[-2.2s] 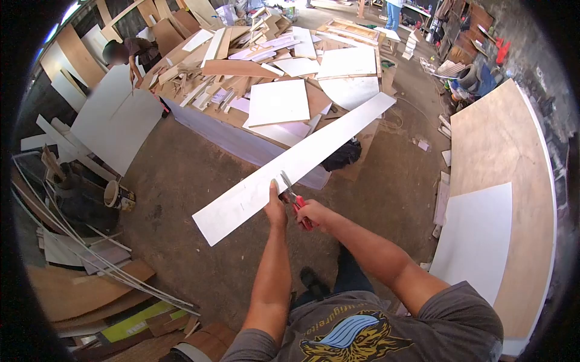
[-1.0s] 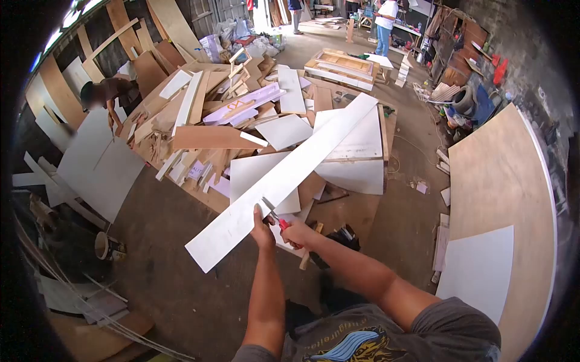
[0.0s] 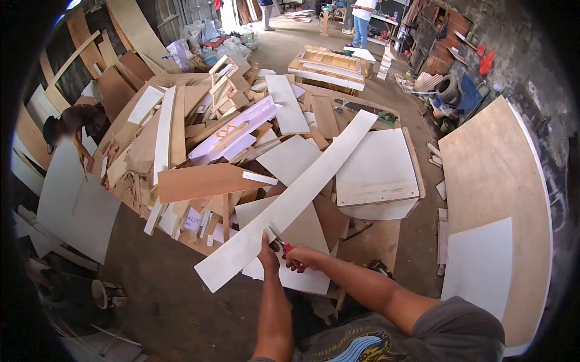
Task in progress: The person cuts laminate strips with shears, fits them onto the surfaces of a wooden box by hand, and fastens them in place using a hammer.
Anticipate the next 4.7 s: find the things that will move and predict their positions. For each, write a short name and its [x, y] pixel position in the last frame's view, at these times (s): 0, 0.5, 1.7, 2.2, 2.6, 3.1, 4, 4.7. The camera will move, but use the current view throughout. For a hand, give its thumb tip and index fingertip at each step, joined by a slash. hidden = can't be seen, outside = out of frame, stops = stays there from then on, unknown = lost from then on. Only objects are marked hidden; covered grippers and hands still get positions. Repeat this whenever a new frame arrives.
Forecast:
red-handled shears: [285, 246] [290, 245] [291, 240] [292, 243] [289, 243] [289, 242] [287, 241] [299, 248]
long white laminate strip with tan back: [295, 199] [299, 196] [288, 204] [294, 199] [288, 204] [285, 207] [282, 208] [274, 203]
left hand: [263, 234]/[271, 234] [267, 234]/[273, 235] [267, 230]/[275, 232] [270, 234]/[272, 232] [266, 234]/[274, 236] [266, 234]/[272, 234] [260, 234]/[262, 233] [249, 232]/[249, 230]
right hand: [288, 263]/[285, 260] [294, 260]/[292, 259] [294, 254]/[297, 254] [295, 255]/[298, 256] [291, 257]/[291, 256] [290, 253]/[293, 255] [289, 254]/[291, 255] [302, 260]/[304, 261]

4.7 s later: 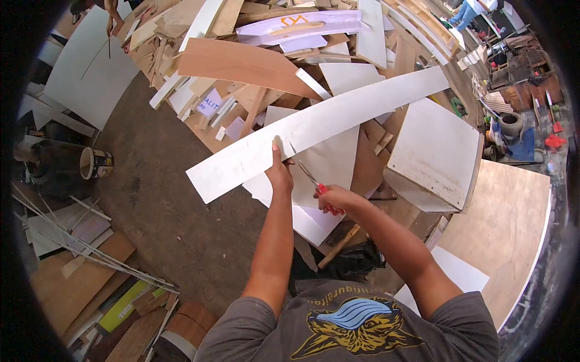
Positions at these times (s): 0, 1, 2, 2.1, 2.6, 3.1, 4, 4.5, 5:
red-handled shears: [320, 187] [336, 147] [313, 182] [314, 181] [313, 180] [312, 180] [314, 176] stops
long white laminate strip with tan back: [319, 122] [318, 134] [303, 142] [304, 142] [307, 141] [307, 139] [309, 138] [310, 137] [312, 134]
left hand: [273, 143]/[272, 140] [271, 165]/[284, 157] [283, 157]/[281, 154] stops
right hand: [317, 203]/[318, 204] [336, 153]/[332, 135] [309, 197]/[307, 191] [309, 195]/[306, 190] [309, 195]/[305, 189] [309, 191]/[310, 192] [308, 190]/[310, 194] [308, 187]/[308, 188] [310, 185]/[315, 189]

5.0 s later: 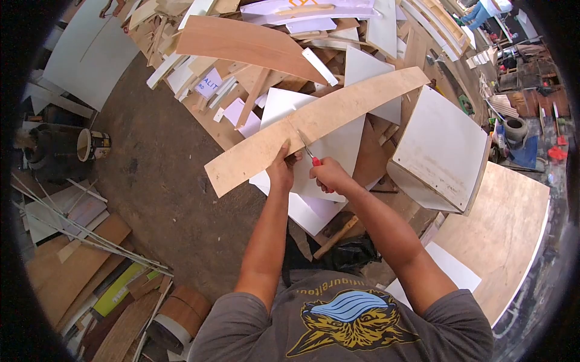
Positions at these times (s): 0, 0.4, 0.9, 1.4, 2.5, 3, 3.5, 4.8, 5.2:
red-handled shears: [315, 161] [315, 162] [327, 164] [323, 166] [324, 173] [334, 154] [331, 136] [321, 164] [322, 165]
right hand: [310, 173]/[315, 178] [310, 174]/[313, 178] [323, 179]/[322, 177] [319, 182]/[319, 181] [318, 186]/[321, 181] [323, 163]/[327, 160] [314, 140]/[322, 145] [308, 167]/[318, 184] [310, 170]/[320, 184]

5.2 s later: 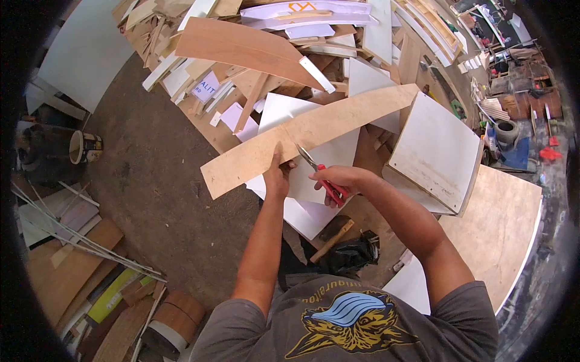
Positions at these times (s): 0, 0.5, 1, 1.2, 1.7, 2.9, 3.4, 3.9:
red-handled shears: [321, 170] [314, 166] [309, 163] [310, 165] [308, 165] [313, 165] stops
left hand: [276, 148]/[281, 144] [278, 149]/[283, 148] [279, 149]/[283, 149] [278, 150]/[282, 148] [278, 150]/[281, 149] [285, 154]/[285, 151] [285, 152]/[289, 154] [282, 153]/[282, 150]
right hand: [309, 175]/[318, 189] [306, 169]/[310, 180] [304, 166]/[305, 175] [313, 171]/[310, 175] [308, 168]/[306, 177] [311, 182]/[317, 185] [314, 179]/[318, 181] [309, 176]/[315, 180]

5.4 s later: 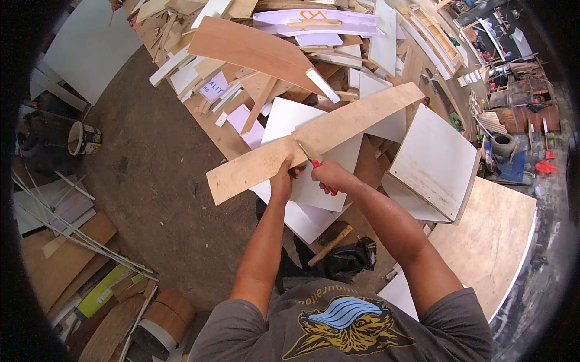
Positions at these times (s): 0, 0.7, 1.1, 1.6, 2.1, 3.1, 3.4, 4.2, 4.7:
long white laminate strip with tan back: [319, 135] [317, 135] [316, 136] [344, 128] [349, 125] stops
short white laminate piece with tan back: hidden hidden hidden [254, 163] [249, 164] [369, 251] [424, 283] [460, 235] [473, 198]
left hand: [290, 157]/[288, 153] [287, 156]/[291, 157] [281, 157]/[284, 153] [271, 155]/[280, 153] [255, 161]/[268, 163] [362, 260]/[363, 246] [415, 292]/[436, 275] [463, 244]/[466, 219] [479, 198]/[475, 176]
right hand: [315, 177]/[318, 180] [320, 176]/[323, 181] [304, 178]/[307, 179] [310, 186]/[315, 181] [306, 175]/[322, 150] [388, 245]/[384, 245] [436, 273]/[427, 274] [469, 221]/[465, 224] [480, 178]/[477, 180]

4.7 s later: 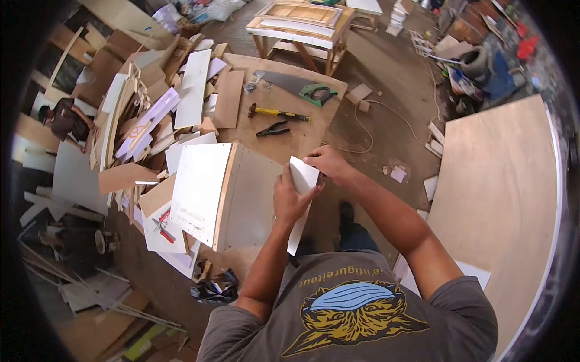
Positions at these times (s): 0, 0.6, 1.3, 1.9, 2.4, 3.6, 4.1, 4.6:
long white laminate strip with tan back: [157, 195] [157, 195] [157, 195] [157, 195] [157, 195] [161, 119] stops
short white laminate piece with tan back: [303, 195] [283, 140] [260, 125] [248, 120] [251, 127] [244, 130] [241, 131] [240, 126]
brown rectangular plywood board: [228, 98] [228, 98] [228, 98] [218, 83] [203, 84] [199, 80] stops
white square panel: [186, 148] [186, 148] [186, 148] [186, 148] [186, 148] [186, 148] [172, 144] [166, 107]
left hand: [320, 188]/[286, 164] [289, 117]/[263, 122] [249, 108]/[232, 132] [239, 103]/[223, 124] [241, 111]/[225, 134] [234, 119]/[219, 142] [233, 120]/[218, 144] [232, 113]/[215, 135]
right hand: [304, 159]/[304, 164] [269, 105]/[271, 114] [230, 109]/[236, 109] [226, 79]/[227, 80] [208, 91]/[209, 94] [188, 107]/[187, 103] [191, 133]/[193, 131] [199, 117]/[202, 120]

